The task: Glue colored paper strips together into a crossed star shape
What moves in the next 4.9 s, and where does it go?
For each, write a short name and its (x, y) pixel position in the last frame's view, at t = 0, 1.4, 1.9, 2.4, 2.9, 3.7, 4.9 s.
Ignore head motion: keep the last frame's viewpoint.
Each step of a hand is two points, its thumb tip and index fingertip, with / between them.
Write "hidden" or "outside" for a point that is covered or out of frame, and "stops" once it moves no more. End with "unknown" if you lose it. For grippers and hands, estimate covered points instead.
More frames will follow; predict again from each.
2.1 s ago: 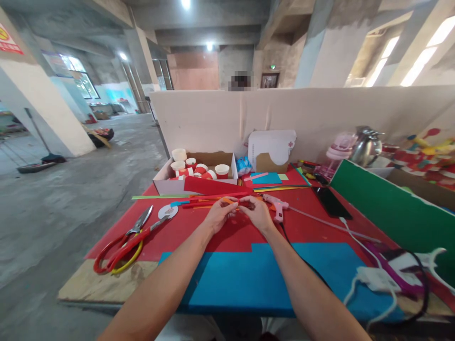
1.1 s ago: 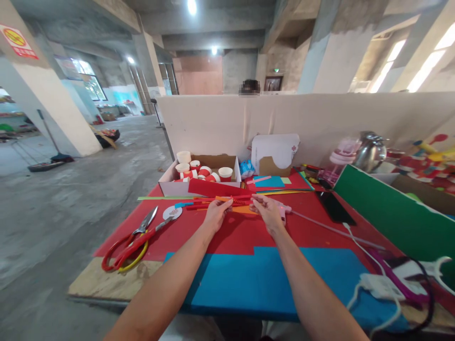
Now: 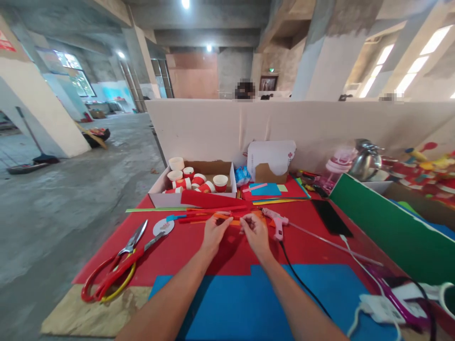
pink hot glue gun: (277, 219) (277, 219) (277, 219) (277, 219) (277, 219) (277, 219) (262, 219)
left hand: (233, 217)/(229, 215) (240, 224)/(234, 226) (238, 225)/(235, 226) (236, 223)/(234, 224) (236, 224)/(236, 221) (235, 222)/(233, 222) (232, 217)/(230, 219)
right hand: (242, 217)/(243, 221) (242, 216)/(235, 221) (239, 222)/(234, 219) stops

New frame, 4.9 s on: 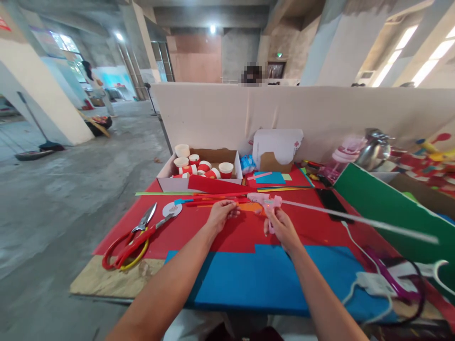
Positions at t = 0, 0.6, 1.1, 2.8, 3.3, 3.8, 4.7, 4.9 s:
pink hot glue gun: (268, 204) (259, 209) hidden (268, 207) (289, 204) (284, 206) stops
right hand: (266, 207)/(260, 212) (258, 219)/(256, 218) unknown

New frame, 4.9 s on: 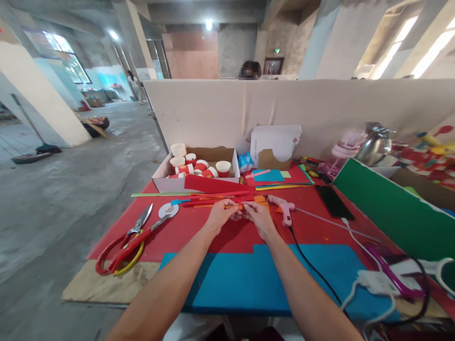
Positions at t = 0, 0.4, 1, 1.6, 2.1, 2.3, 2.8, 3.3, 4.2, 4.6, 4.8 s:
left hand: (240, 207)/(237, 207) (241, 207)/(237, 208) (241, 208)/(237, 209) (242, 210)/(241, 207) (240, 210)/(242, 208) (240, 210)/(244, 210) (239, 212)/(248, 212) (236, 208)/(247, 205) (239, 203)/(235, 208) (242, 207)/(240, 207) (241, 207)/(239, 207)

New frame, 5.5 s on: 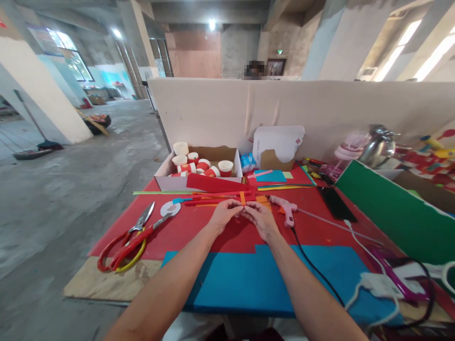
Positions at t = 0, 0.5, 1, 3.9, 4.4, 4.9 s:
pink hot glue gun: (287, 206) (287, 206) (286, 207) hidden hidden (262, 206)
right hand: (245, 206)/(246, 204) (243, 207)/(245, 205) (284, 213)/(290, 218) unknown

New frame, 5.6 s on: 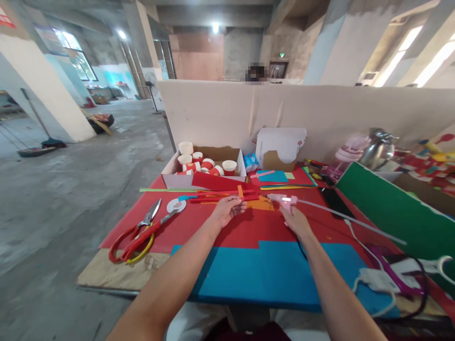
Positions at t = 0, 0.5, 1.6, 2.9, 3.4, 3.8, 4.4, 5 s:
orange paper strip piece: (241, 194) (241, 193) (241, 194) (242, 199) (245, 205) (248, 204) (249, 206) (247, 202)
left hand: (243, 200)/(240, 199) (242, 200)/(240, 199) (246, 200)/(243, 201) (243, 202)/(243, 201) (245, 203)/(248, 203) (244, 203)/(251, 204) (246, 206)/(253, 207) (246, 200)/(248, 201)
right hand: (280, 206)/(280, 210) (283, 202)/(286, 209) (245, 201)/(243, 196) (246, 203)/(244, 201) (246, 203)/(245, 202) (248, 203)/(247, 202) (251, 202)/(249, 204) (248, 201)/(249, 199)

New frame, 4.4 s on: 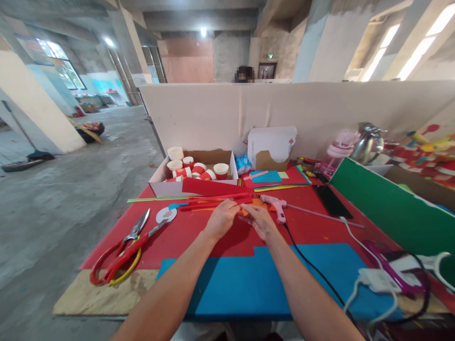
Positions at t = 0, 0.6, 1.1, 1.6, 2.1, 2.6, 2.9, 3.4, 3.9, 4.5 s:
left hand: (239, 210)/(246, 211) (238, 205)/(241, 205) (240, 208)/(238, 206) (239, 212)/(238, 211) (239, 209)/(235, 211) (237, 207)/(234, 210) (237, 208)/(234, 211) (239, 207)/(238, 205) (241, 208)/(240, 207) (238, 205)/(236, 204)

